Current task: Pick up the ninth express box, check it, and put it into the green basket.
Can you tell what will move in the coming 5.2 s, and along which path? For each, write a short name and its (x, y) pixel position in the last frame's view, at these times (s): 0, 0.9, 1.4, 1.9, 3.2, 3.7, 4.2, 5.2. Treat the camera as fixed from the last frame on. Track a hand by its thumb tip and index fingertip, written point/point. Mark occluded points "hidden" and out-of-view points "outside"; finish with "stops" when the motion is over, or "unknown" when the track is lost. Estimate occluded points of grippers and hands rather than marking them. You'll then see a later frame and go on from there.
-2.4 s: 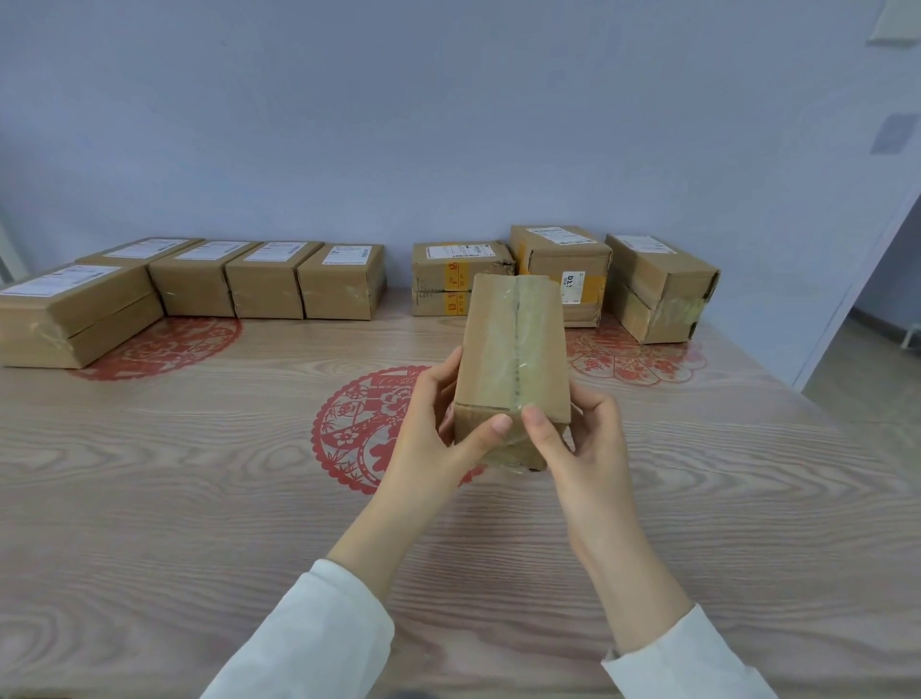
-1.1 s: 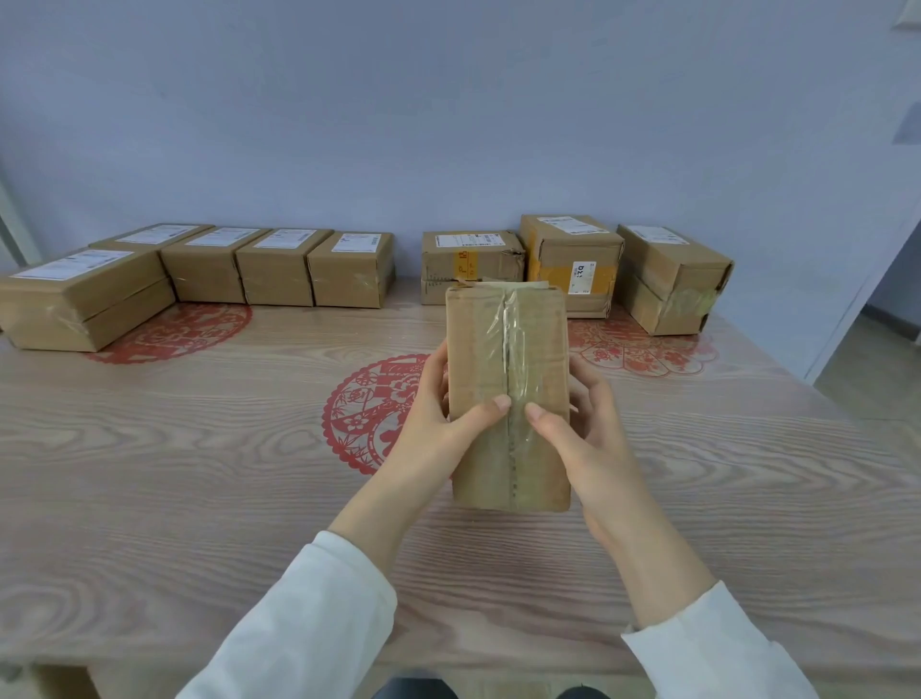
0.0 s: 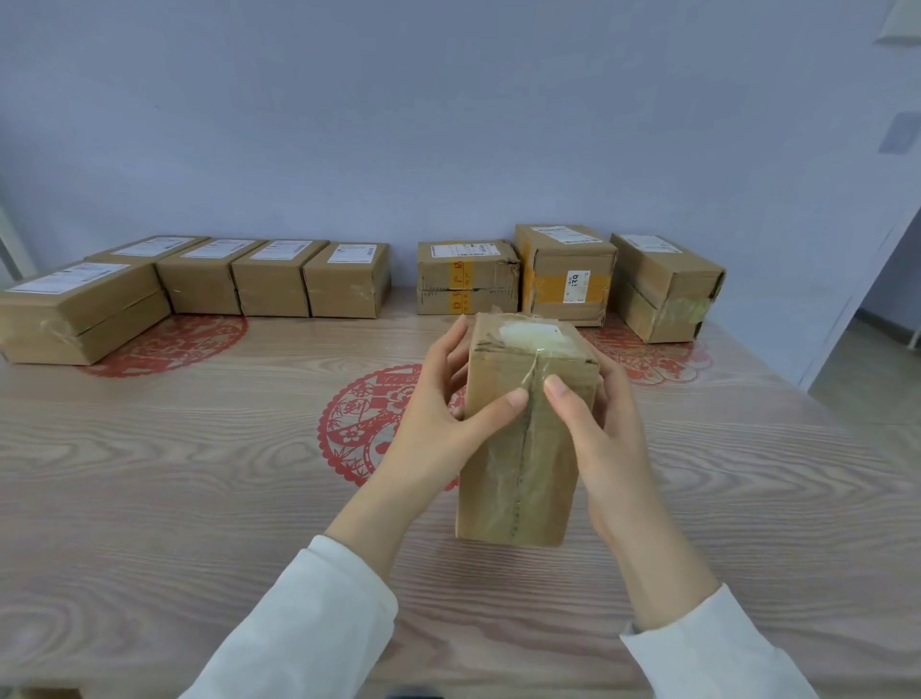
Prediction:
small cardboard box with clear tape: (525, 428) (524, 385) (527, 400) (528, 400) (521, 420) (514, 466) (523, 467) (503, 408)
left hand: (531, 392)/(477, 314) (530, 408)/(481, 325) (537, 419)/(494, 332) (540, 434)/(502, 346) (518, 396)/(485, 350) (527, 409)/(505, 355) (547, 406)/(523, 357) (456, 425)/(461, 360)
right hand: (532, 374)/(566, 332) (521, 407)/(570, 335) (520, 392)/(569, 324) (547, 379)/(567, 338) (529, 413)/(571, 355) (533, 397)/(570, 352) (577, 377)/(579, 377) (585, 369)/(568, 388)

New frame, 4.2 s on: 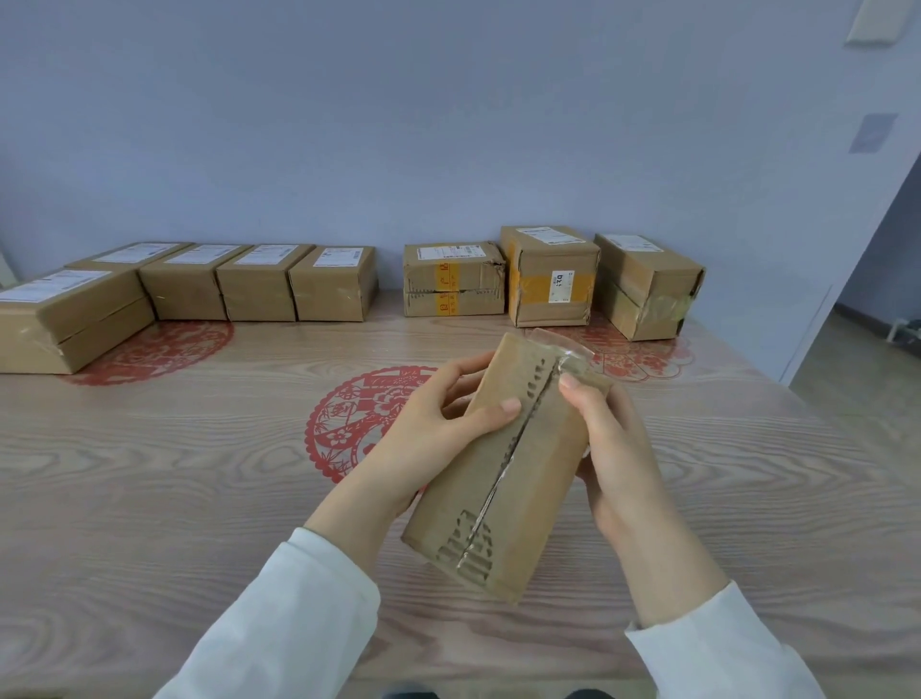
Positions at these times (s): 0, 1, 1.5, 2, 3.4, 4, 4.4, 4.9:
small cardboard box with clear tape: (507, 464) (487, 406) (481, 380) (490, 404) (489, 400) (483, 429) (468, 410) (464, 426)
left hand: (528, 403)/(505, 357) (441, 425)/(446, 361) (434, 412)/(447, 346) (442, 441)/(446, 362) (437, 432)/(406, 365) (420, 401)/(424, 419) (418, 389)/(394, 395) (425, 395)/(410, 400)
right hand: (557, 375)/(561, 375) (568, 368)/(552, 386) (553, 370)/(539, 370) (566, 386)/(567, 398) (507, 431)/(550, 361) (525, 399)/(539, 442) (468, 359)/(498, 356) (453, 383)/(471, 401)

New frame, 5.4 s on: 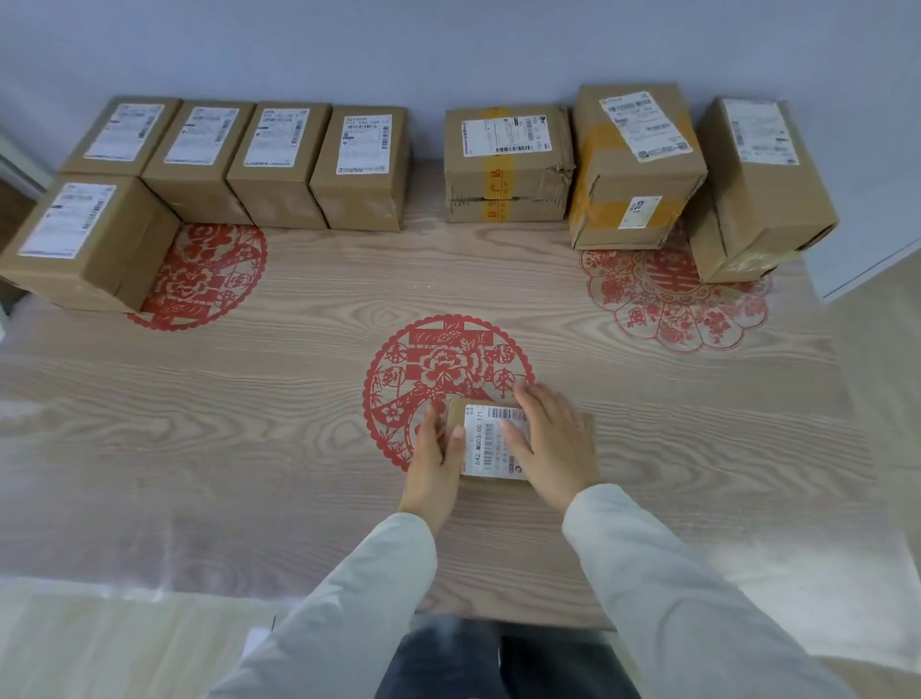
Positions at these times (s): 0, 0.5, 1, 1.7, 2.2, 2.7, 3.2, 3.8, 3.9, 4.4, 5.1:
small cardboard box with clear tape: (504, 441) (523, 450) (520, 449) (538, 418) (713, 380) outside outside outside outside (862, 361) (714, 369)
left hand: (462, 424)/(433, 400) (505, 490)/(438, 496) (570, 478)/(518, 494) (584, 463)/(563, 445) (738, 446)/(711, 414) outside outside outside outside (838, 395)/(812, 384) (694, 387)/(679, 384)
right hand: (500, 412)/(514, 376) (603, 387)/(587, 368) (579, 407)/(564, 389) (597, 411)/(586, 409) (768, 403)/(747, 394) outside outside outside outside (868, 391)/(861, 389) (718, 388)/(711, 391)

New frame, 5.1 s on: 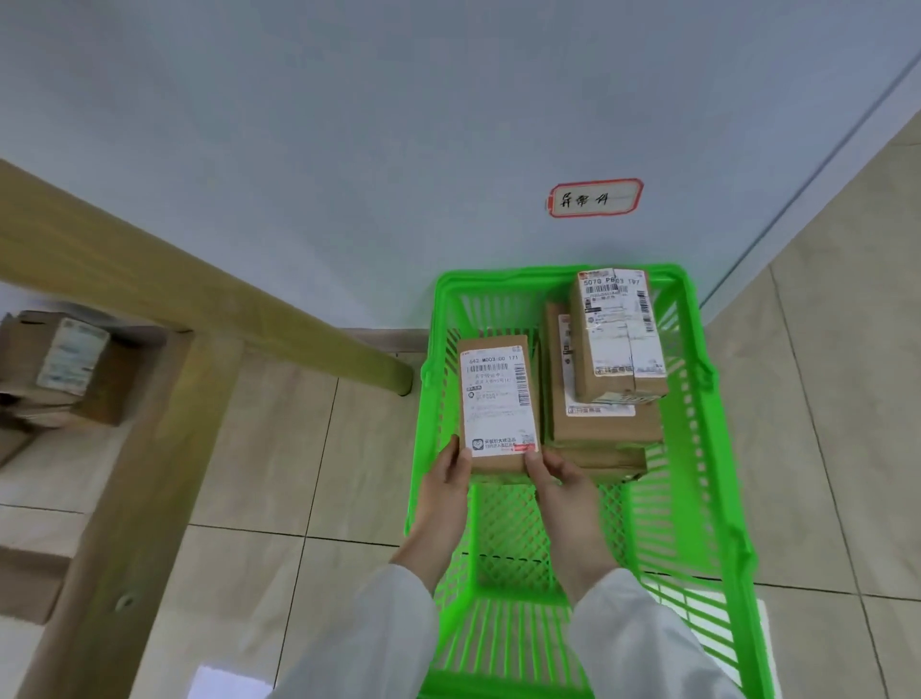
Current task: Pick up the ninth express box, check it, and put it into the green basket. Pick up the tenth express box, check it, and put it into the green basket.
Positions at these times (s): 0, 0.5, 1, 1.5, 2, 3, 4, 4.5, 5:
left hand: (469, 447)/(458, 432) (477, 436)/(468, 419) (485, 430)/(474, 418) (500, 449)/(501, 440) (515, 493)/(512, 490) unknown
right hand: (525, 448)/(523, 451) (527, 431)/(528, 440) (522, 451)/(518, 458) (507, 452)/(503, 444) (574, 470)/(568, 478) unknown

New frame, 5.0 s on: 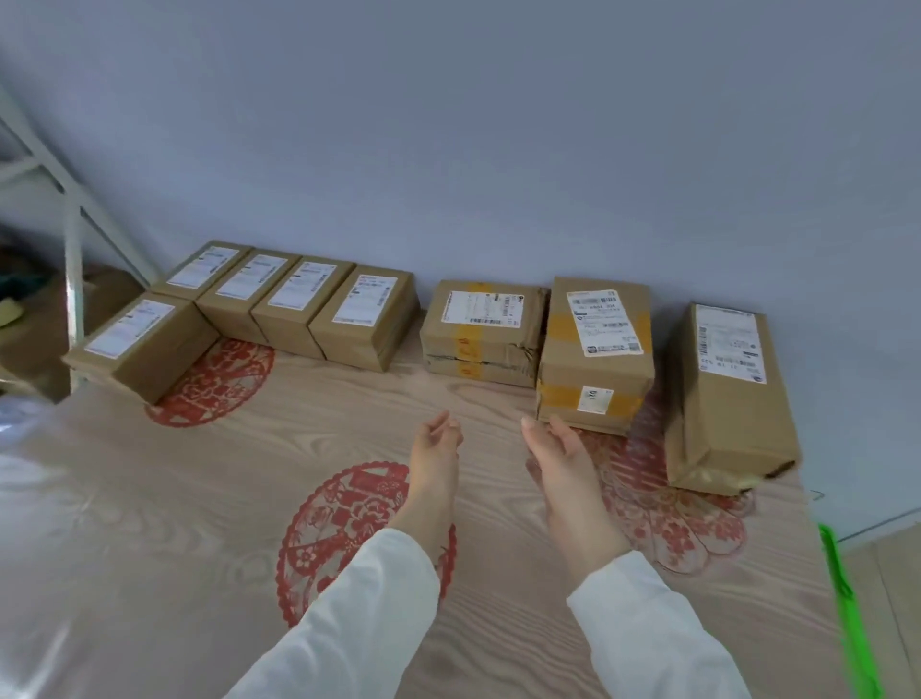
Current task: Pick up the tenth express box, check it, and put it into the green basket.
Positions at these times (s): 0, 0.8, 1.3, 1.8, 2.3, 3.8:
worn flat cardboard box with yellow tape stripe: (484, 330) (484, 330) (488, 331) (472, 376) (466, 445) (403, 472)
left hand: (456, 427)/(451, 412) (437, 322)/(417, 332) (438, 335)/(430, 343) (426, 405)/(416, 405) (418, 501)/(375, 486) (345, 536)/(349, 496)
right hand: (521, 418)/(549, 413) (482, 347)/(534, 358) (477, 350)/(521, 373) (457, 382)/(489, 400) (465, 472)/(484, 458) (374, 557)/(428, 504)

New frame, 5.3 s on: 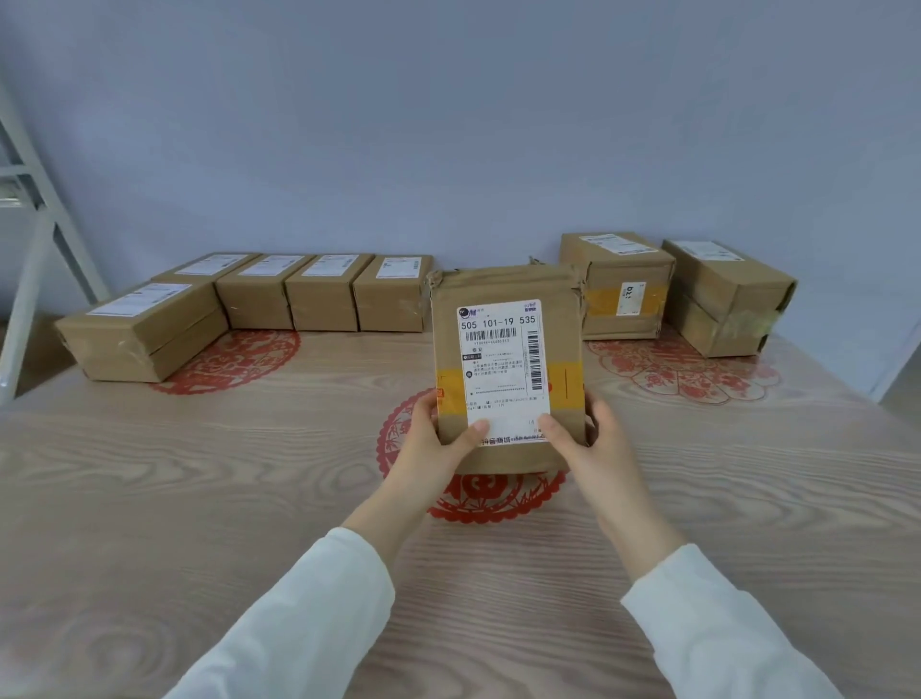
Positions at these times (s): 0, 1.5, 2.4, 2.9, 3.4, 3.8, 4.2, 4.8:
worn flat cardboard box with yellow tape stripe: (508, 369) (511, 385) (499, 384) (487, 323) (487, 293) (490, 318) (474, 371) (473, 371)
left hand: (488, 420)/(450, 389) (484, 385)/(454, 356) (477, 369)/(430, 336) (460, 304)/(436, 304) (458, 294)/(426, 281) (465, 323)/(438, 306) (447, 353)/(411, 329) (440, 365)/(408, 342)
right hand: (536, 415)/(560, 377) (542, 372)/(565, 355) (544, 339)/(556, 343) (532, 291)/(532, 305) (520, 298)/(542, 287) (520, 323)/(534, 314) (512, 361)/(525, 338) (509, 365)/(524, 357)

